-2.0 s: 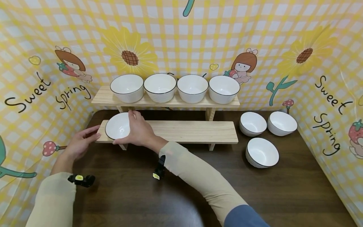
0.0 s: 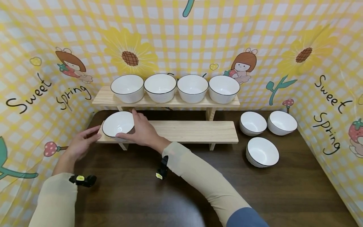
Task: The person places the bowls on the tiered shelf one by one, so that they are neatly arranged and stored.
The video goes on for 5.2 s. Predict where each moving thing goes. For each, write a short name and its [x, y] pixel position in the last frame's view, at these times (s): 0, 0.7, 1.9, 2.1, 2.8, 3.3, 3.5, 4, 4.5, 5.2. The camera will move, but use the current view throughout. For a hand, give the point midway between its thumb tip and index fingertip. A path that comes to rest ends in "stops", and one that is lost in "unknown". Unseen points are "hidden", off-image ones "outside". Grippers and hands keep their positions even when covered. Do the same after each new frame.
right hand: [121, 121] [137, 130] [179, 151] [187, 152] [219, 154] [243, 152] [251, 151] [261, 149] [257, 150] [255, 150]

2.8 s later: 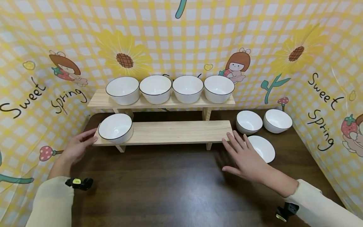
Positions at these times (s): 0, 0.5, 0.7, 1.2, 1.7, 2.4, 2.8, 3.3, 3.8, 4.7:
white bowl with dark rim: [259, 150] [259, 150] [259, 150] [259, 150] [258, 151] [258, 150] [258, 150] [258, 151] [254, 149] [244, 146]
right hand: [216, 154] [240, 151] [247, 149] [257, 147] [253, 148] [252, 148] [252, 149] [253, 150] [248, 147] [239, 146]

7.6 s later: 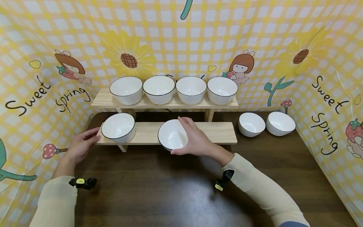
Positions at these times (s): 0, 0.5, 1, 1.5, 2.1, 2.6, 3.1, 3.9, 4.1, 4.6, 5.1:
white bowl with dark rim: [174, 135] [167, 133] [161, 131] [156, 129] [152, 127] stops
right hand: [169, 133] [162, 130] [156, 129] [152, 127] [147, 125] [145, 125] [145, 125] [159, 127] [165, 129] [179, 136] [196, 141]

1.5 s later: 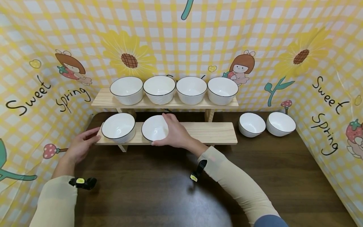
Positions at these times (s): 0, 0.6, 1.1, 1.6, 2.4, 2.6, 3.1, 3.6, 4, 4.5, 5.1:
right hand: [152, 127] [147, 125] [145, 125] [145, 125] [159, 127] [165, 129] [179, 136] [197, 141] [215, 142] [235, 146] [253, 145]

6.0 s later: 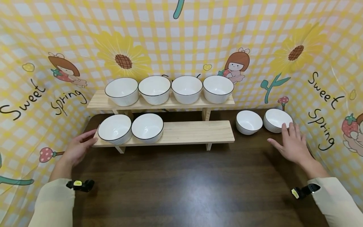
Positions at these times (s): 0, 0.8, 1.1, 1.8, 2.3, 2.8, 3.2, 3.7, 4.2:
right hand: [268, 130] [271, 120] [270, 118] [270, 114] [270, 115] [269, 117] [270, 119] [270, 121] [273, 122]

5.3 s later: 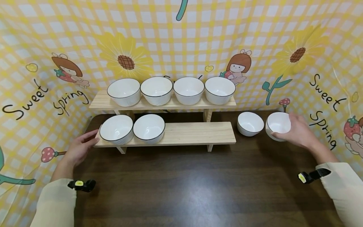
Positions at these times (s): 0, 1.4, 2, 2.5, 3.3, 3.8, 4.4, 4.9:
white bowl with dark rim: [280, 126] [249, 129] [231, 131] [217, 131] [201, 130] [191, 130] [185, 128] [181, 127]
right hand: [272, 124] [242, 127] [224, 128] [210, 129] [194, 127] [184, 127] [178, 125] [175, 125]

